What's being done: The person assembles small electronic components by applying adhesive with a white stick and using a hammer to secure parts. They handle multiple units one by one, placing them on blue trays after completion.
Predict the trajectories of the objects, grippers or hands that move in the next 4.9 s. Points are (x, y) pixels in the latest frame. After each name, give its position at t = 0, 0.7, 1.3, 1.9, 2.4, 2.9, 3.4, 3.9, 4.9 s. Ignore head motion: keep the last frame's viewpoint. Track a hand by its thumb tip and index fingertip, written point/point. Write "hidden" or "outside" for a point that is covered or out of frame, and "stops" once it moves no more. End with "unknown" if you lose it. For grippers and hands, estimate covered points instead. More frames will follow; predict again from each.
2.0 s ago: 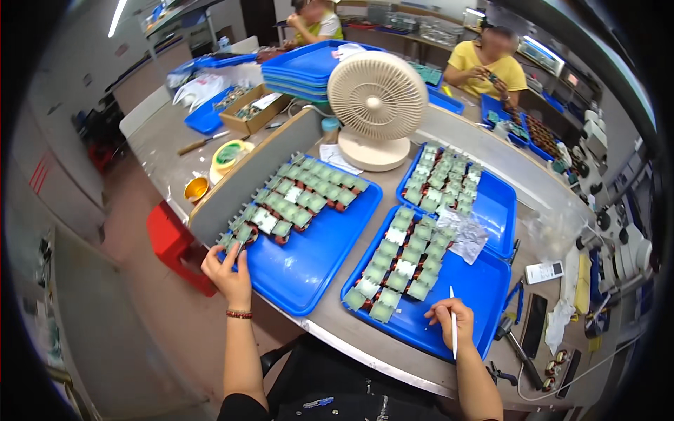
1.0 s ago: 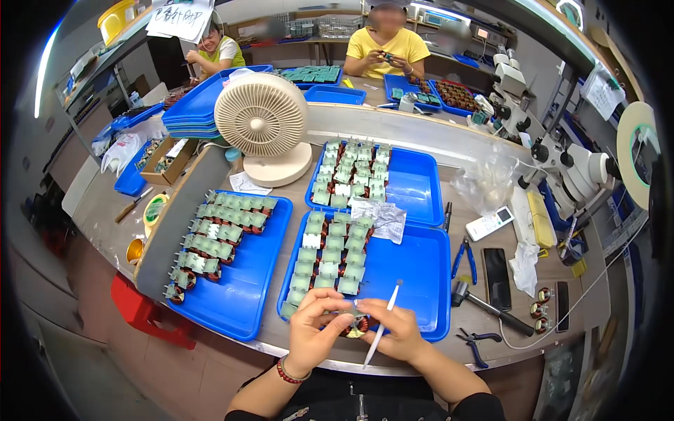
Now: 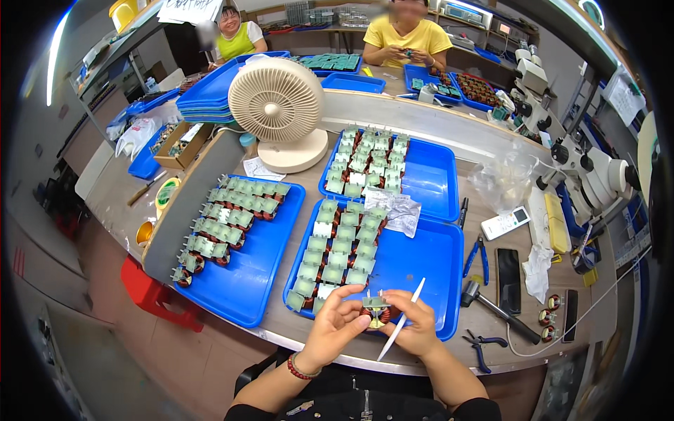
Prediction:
white stick: (401, 320) (404, 324) (403, 326) (424, 327) (467, 314) (443, 311) (438, 308) (442, 314) (442, 308)
copper coil with green base: (375, 312) (374, 316) (372, 317) (395, 317) (408, 309) (407, 308) (408, 310) (410, 309) (405, 311)
left hand: (368, 321)/(361, 288) (356, 315)/(364, 292) (374, 331)/(369, 295) (402, 339)/(399, 299) (409, 323)/(400, 298) (407, 320)/(412, 289) stops
right hand: (379, 324)/(383, 298) (374, 332)/(383, 298) (375, 329)/(382, 302) (397, 334)/(405, 301) (444, 308)/(443, 302) (418, 311)/(427, 313) stops

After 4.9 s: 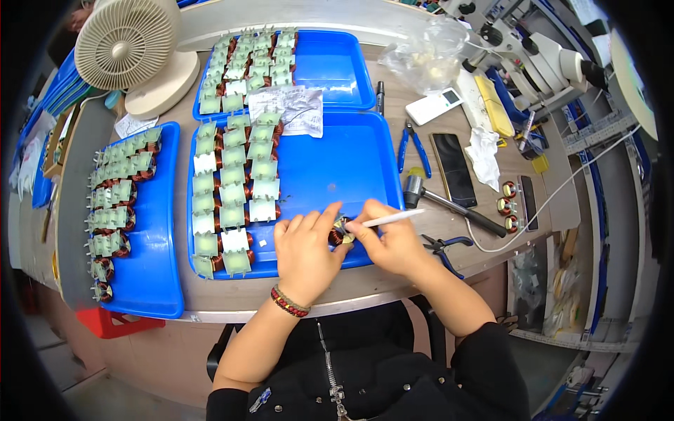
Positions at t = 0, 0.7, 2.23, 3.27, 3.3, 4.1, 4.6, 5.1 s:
white stick: (385, 219) (400, 220) (356, 231) (360, 225) (359, 226) (367, 217) (373, 223) (360, 224)
black-handled hammer: (455, 207) (455, 207) (461, 213) (446, 224) (460, 221) (462, 233) (449, 235) (432, 236)
left hand: (346, 242)/(339, 205) (348, 241)/(341, 204) (367, 231)/(360, 228) (366, 226)/(360, 225) (365, 226)/(359, 225) (367, 217)/(360, 218) (368, 226)/(359, 226) (365, 227)/(354, 229)
right hand: (351, 226)/(367, 228) (359, 226)/(374, 229) (411, 208)/(419, 190) (459, 252)/(456, 230) (463, 252)/(460, 227) (456, 250)/(449, 234) (447, 248)/(436, 232) (438, 255)/(434, 231)

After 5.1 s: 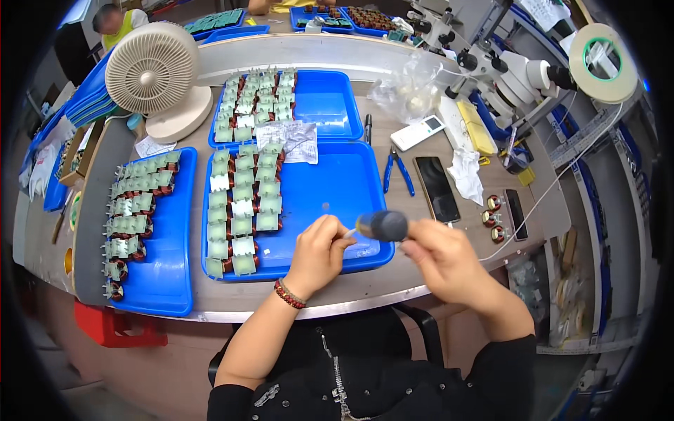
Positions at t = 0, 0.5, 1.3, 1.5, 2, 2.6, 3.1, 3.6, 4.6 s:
white stick: (347, 235) (345, 235) (344, 240) (350, 234) (369, 226) (419, 246) (369, 266) (374, 269) (362, 271)
black-handled hammer: (400, 233) (446, 210) (436, 246) stops
copper coil with green base: hidden hidden hidden (330, 239) (331, 234) (334, 270) (335, 270) (345, 265) (321, 278)
left hand: (351, 237)/(342, 239) (345, 236)/(337, 237) (349, 241)/(342, 239) (339, 246)/(328, 225) (339, 245)/(330, 215) (342, 284)/(336, 244) (344, 289)/(331, 240) (347, 277)/(333, 235) (296, 284)/(311, 239)
right hand: (407, 248)/(401, 227) (440, 225)/(436, 214) (365, 249)/(373, 216) (341, 236)/(342, 234) (357, 225)/(356, 229) (389, 258)/(385, 242) (347, 285)/(340, 248) (354, 276)/(351, 252) (331, 294)/(324, 255)

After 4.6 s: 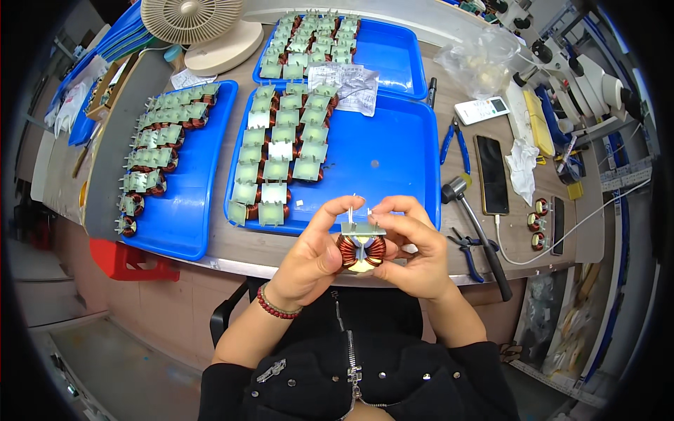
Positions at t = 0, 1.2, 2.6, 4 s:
white stick: (409, 248) (415, 251) (340, 201) (346, 285)
copper coil with green base: (361, 246) (361, 245) (318, 204) (305, 190)
copper coil with green base: (155, 183) (155, 183) (155, 183) (311, 270)
left hand: (333, 249)/(359, 198) (326, 240)/(346, 215) (261, 239)/(245, 218) (303, 269)/(295, 264)
right hand: (366, 266)/(371, 220) (372, 263)/(378, 224) (325, 219)/(330, 189) (328, 301)/(315, 245)

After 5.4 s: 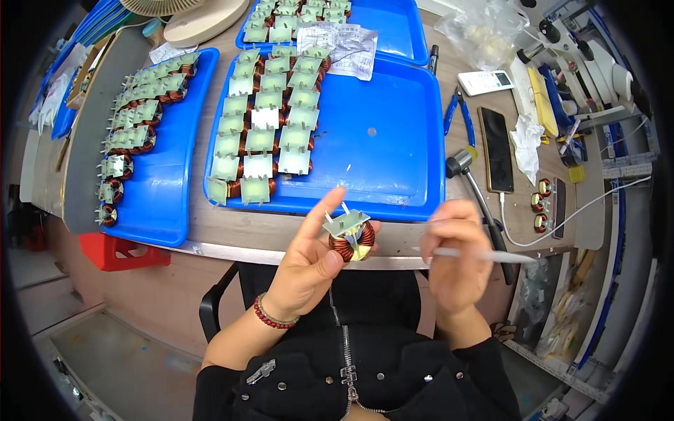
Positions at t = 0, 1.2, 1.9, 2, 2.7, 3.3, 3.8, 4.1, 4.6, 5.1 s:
white stick: (482, 256) (399, 301) (398, 301) (400, 297) (500, 208) (441, 189) (431, 188) (416, 165) (414, 157) (424, 159)
black-handled hammer: (485, 213) (485, 213) (485, 213) (485, 213) (485, 213) (485, 213) (485, 213) (485, 213) (482, 206) (540, 188)
copper coil with green base: (351, 235) (327, 247) (339, 274) (337, 267) (400, 175) (388, 183) (384, 184) (387, 173) (387, 173) hidden
left hand: (341, 254)/(335, 187) (306, 206)/(346, 225) (339, 245)/(354, 252) (336, 240)/(351, 246) (412, 197)/(409, 157) (390, 199)/(397, 172) (386, 198)/(396, 169) (420, 182)/(427, 161) (410, 168)/(410, 168) (415, 169)/(415, 167)
right hand: (463, 253)/(432, 227) (376, 300)/(378, 286) (358, 297)/(364, 289) (361, 296)/(369, 286) (491, 201)/(480, 192) (419, 192)/(424, 187) (405, 189)/(408, 180) (402, 185)/(403, 182) (481, 178)/(490, 169) (543, 179)/(526, 170)

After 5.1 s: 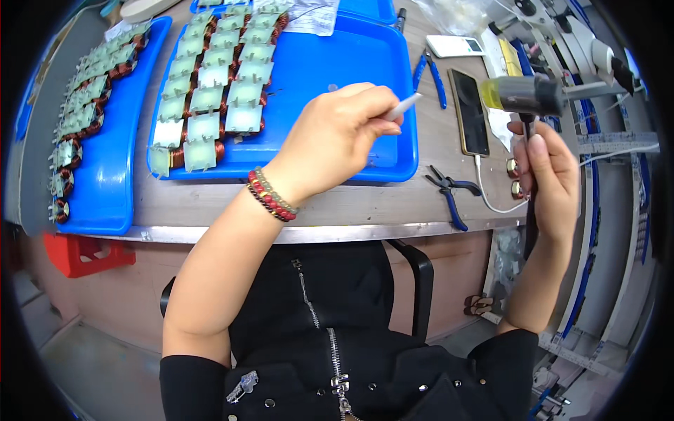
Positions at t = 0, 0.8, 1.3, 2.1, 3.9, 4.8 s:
white stick: (397, 111) (406, 120) (395, 116) (383, 129) (353, 257) (344, 276)
black-handled hammer: (530, 142) (526, 121) (517, 120) (461, 168) (461, 184) (461, 184)
copper coil with green base: hidden hidden hidden hidden (310, 263) (294, 259)
left hand: (387, 122)/(387, 119) (394, 128)/(396, 124) (385, 127)/(385, 125) (371, 141)/(373, 135) (298, 278)/(290, 213) (282, 277)/(287, 212)
right hand: (531, 134)/(511, 125) (526, 130)/(515, 96) (515, 137)/(507, 97) (444, 156)/(452, 133) (316, 279)/(315, 248) (313, 274)/(319, 234)

